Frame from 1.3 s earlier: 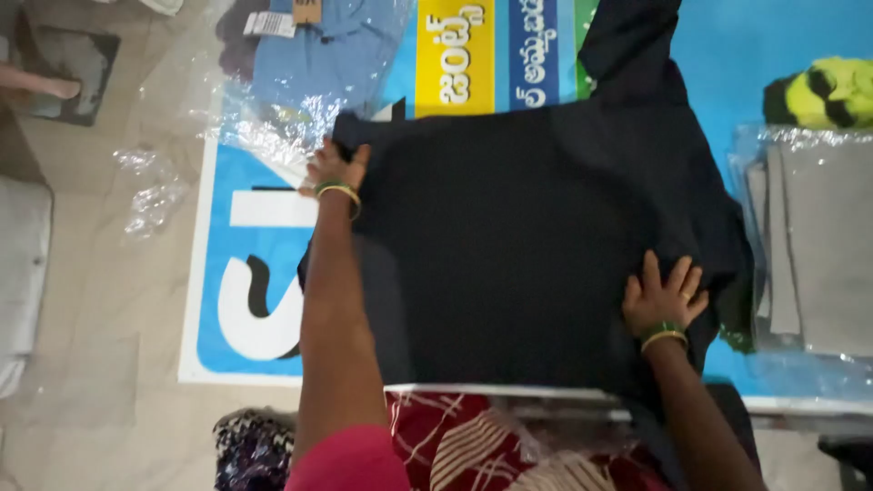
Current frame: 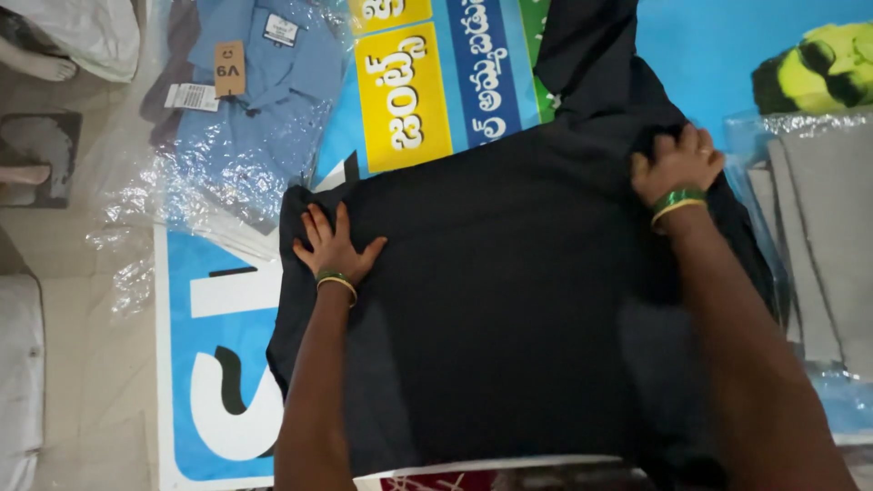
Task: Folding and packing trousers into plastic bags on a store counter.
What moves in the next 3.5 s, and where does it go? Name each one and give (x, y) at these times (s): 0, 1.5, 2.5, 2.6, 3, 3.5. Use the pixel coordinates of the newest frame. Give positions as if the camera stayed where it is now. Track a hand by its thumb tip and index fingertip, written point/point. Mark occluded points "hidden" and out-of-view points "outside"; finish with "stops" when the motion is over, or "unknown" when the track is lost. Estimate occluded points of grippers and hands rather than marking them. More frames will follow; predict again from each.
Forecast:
black long-sleeved shirt: (525, 293) (523, 276) (517, 281) (520, 286) (510, 294) (503, 300)
left hand: (384, 243)/(340, 204) (376, 236)/(342, 200) (431, 343)/(411, 305) (421, 364)/(399, 327) (412, 363)/(389, 329) (313, 398)/(260, 402)
right hand: (635, 157)/(656, 133) (666, 206)/(699, 173) (682, 272)/(718, 236) (679, 281)/(718, 242) (615, 360)/(646, 311) (783, 447)/(800, 432)

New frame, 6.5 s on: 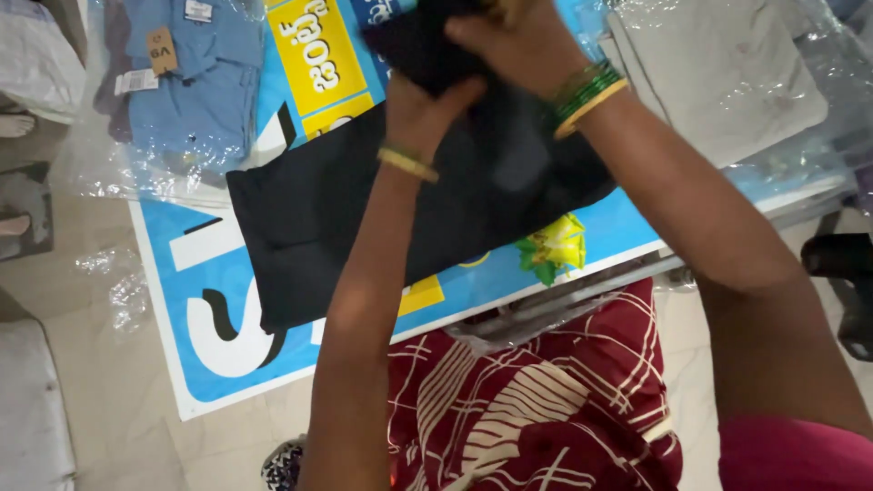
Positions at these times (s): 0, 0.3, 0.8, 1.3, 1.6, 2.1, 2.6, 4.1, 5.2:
black long-sleeved shirt: (450, 184) (458, 180) (462, 180) (460, 178) (439, 174) (453, 165) (446, 165) (443, 151) (453, 170)
left hand: (473, 92)/(419, 31) (436, 8)/(430, 28) (336, 100)/(319, 99) (289, 279)/(275, 272) (267, 289)/(275, 278) (272, 278)/(288, 264) (372, 286)/(351, 260) (321, 236)/(314, 243) (306, 272)/(302, 277)

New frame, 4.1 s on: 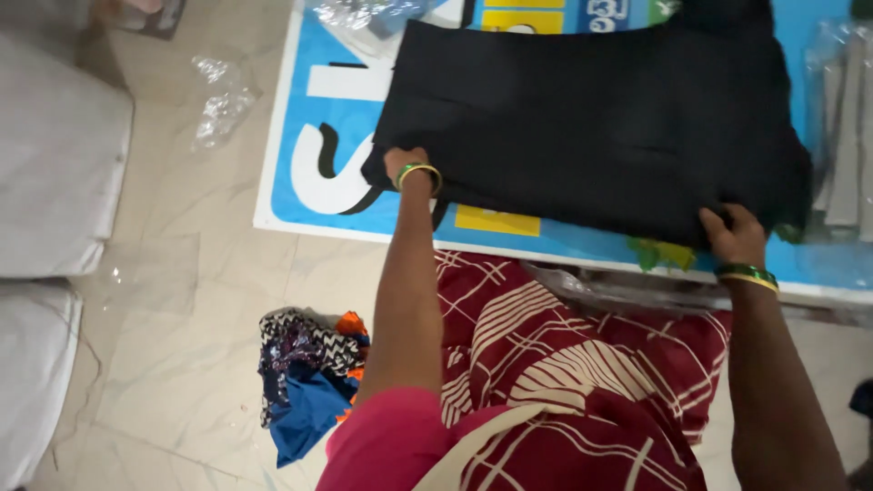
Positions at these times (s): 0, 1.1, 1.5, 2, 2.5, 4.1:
black long-sleeved shirt: (587, 125) (585, 148) (585, 152) (577, 159) (576, 154) (587, 140)
left hand: (419, 149)/(408, 153) (392, 176)/(383, 179) (407, 169)/(355, 153) (431, 169)/(406, 143) (467, 153)/(445, 128) (469, 111)/(478, 26)
right hand: (707, 214)/(724, 209) (710, 239)/(723, 224) (724, 212)/(734, 201) (691, 204)/(745, 183) (706, 189)/(748, 159) (678, 112)/(736, 61)

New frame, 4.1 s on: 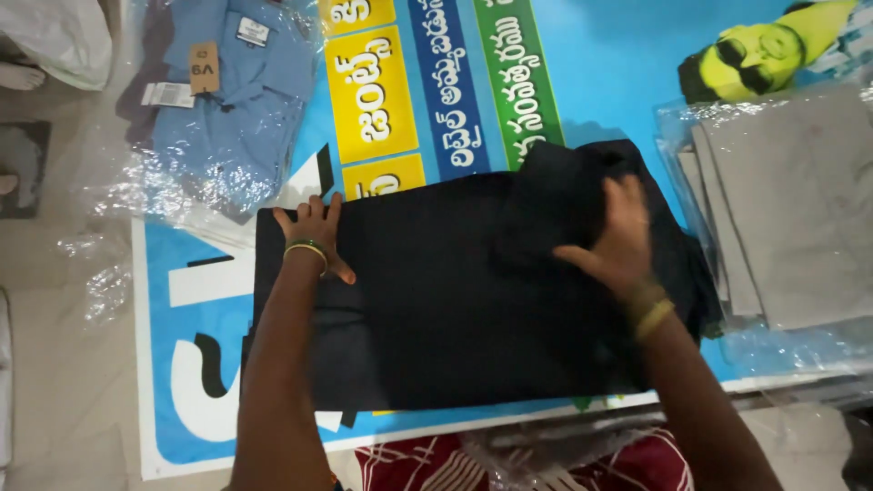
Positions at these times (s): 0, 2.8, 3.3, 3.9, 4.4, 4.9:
black long-sleeved shirt: (477, 293) (441, 469) (468, 383) (446, 359) (446, 343) (452, 341)
left hand: (351, 284)/(334, 192) outside/(568, 341) (418, 441)/(422, 417) (254, 387)/(255, 368) (265, 360)/(260, 351) (265, 366)/(263, 359)

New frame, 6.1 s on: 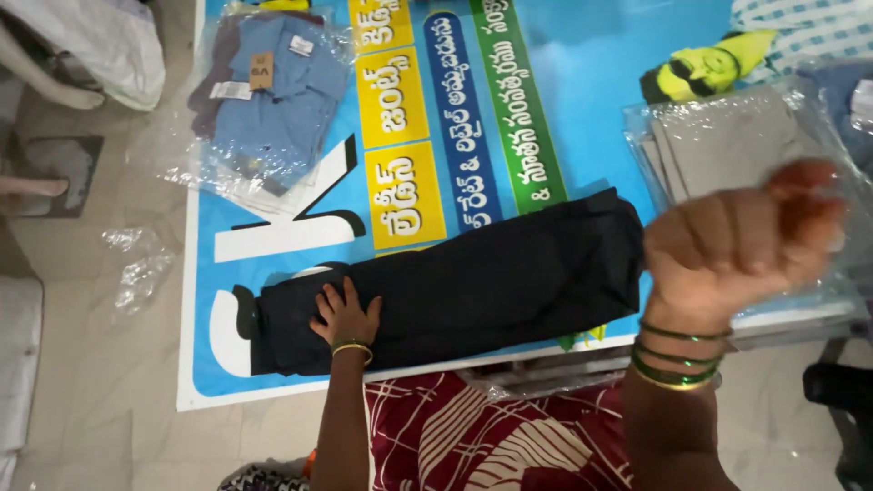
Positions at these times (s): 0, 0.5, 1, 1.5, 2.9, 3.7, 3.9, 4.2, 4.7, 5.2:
black long-sleeved shirt: (457, 293) (462, 291) (475, 284) (479, 283) (470, 269) (484, 283) (486, 282) (497, 286) (530, 262) (531, 257)
left hand: (377, 297)/(345, 277) (366, 292)/(333, 275) (381, 275)/(349, 261) (404, 268)/(377, 246) (326, 295)/(254, 291) (327, 295)/(309, 290) (323, 292)/(315, 277) (342, 276)/(329, 255) (418, 269)/(408, 250) (430, 323)/(404, 290)
right hand: (829, 196)/(801, 168) (536, 229)/(548, 204) (545, 218)/(559, 192) (547, 228)/(558, 199) (581, 233)/(599, 203) (612, 285)/(626, 270) (568, 268)/(575, 243) (487, 247)/(474, 247) (490, 234)/(471, 238) (479, 249)/(483, 242)

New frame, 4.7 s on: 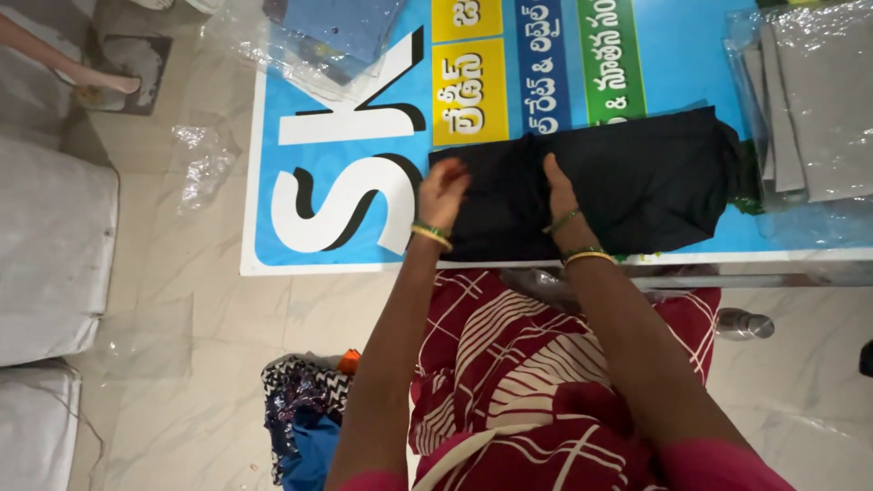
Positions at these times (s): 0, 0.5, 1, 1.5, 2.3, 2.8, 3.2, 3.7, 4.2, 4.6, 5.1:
black long-sleeved shirt: (587, 188) (586, 186) (588, 184) (581, 187) (583, 181) (580, 184) (580, 186) (580, 185) (582, 191) (571, 177) (571, 201)
left hand: (469, 180)/(460, 160) (471, 239)/(450, 203) (456, 216)/(442, 188) (458, 187)/(458, 187) (468, 209)/(470, 196) (467, 209)/(470, 198) (465, 207)/(466, 196) (496, 200)/(463, 154) (464, 192)/(424, 169) (446, 186)/(435, 176) (553, 148)/(541, 126)
right hand: (548, 154)/(526, 160) (531, 174)/(537, 168) (546, 164)/(554, 159) (551, 159)/(557, 165) (544, 136)/(555, 126) (562, 130)/(565, 117) (527, 184)/(538, 152) (527, 187)/(539, 153) (522, 187)/(540, 152) (513, 197)/(524, 167) (609, 116)/(564, 123)

